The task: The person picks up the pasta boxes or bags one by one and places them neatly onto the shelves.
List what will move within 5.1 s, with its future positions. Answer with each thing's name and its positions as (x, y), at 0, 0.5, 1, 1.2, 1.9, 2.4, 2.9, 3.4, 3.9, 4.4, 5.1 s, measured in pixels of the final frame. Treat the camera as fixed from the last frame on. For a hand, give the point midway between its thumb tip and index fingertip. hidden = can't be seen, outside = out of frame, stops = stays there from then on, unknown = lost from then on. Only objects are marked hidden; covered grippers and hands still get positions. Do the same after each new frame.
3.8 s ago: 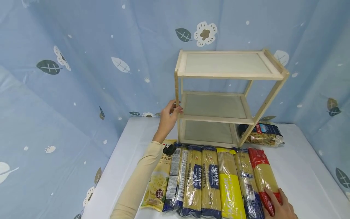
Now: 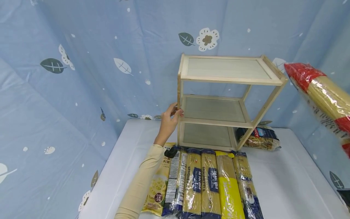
red spaghetti bag: hidden hidden (289, 70) (275, 67) (253, 63) (252, 64) (254, 65) (256, 66) (257, 66) (258, 68) (259, 68)

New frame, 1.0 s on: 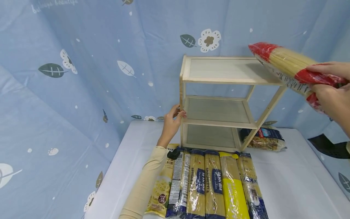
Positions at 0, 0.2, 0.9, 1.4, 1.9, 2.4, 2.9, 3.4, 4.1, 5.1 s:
red spaghetti bag: (293, 69) (278, 66) (256, 63) (255, 64) (256, 65) (259, 66) (259, 66) (261, 68) stops
right hand: (309, 70) (300, 63) (262, 74) (260, 72) (256, 67) (264, 74) (272, 76) (279, 91) (278, 128) (261, 164)

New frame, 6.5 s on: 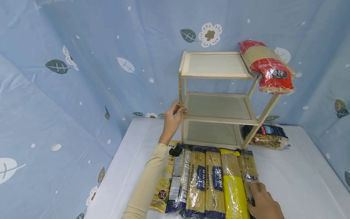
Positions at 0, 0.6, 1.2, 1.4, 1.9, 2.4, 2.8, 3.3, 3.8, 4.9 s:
blue-ended spaghetti bag with white logo: (250, 182) (251, 182) (251, 181) (251, 181) (253, 179) (257, 176) (255, 173) (247, 168) (239, 161) (239, 128)
right hand: (248, 198) (249, 198) (250, 200) (252, 200) (259, 197) (264, 194) (263, 192) (258, 188) (254, 181) (266, 153)

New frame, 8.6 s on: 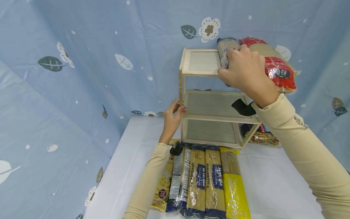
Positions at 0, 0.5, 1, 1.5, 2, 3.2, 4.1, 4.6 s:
right hand: (229, 66) (228, 69) (221, 68) (224, 75) (241, 86) (247, 141) (242, 162) (236, 172)

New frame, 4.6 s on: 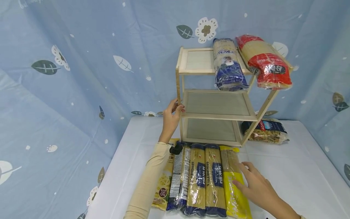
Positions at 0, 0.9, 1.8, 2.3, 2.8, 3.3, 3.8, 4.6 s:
yellow spaghetti bag: (234, 180) (232, 179) (233, 178) (235, 178) (239, 174) (239, 171) (236, 168) (231, 163)
right hand: (233, 175) (227, 182) (230, 187) (235, 187) (241, 184) (242, 180) (239, 179) (235, 175)

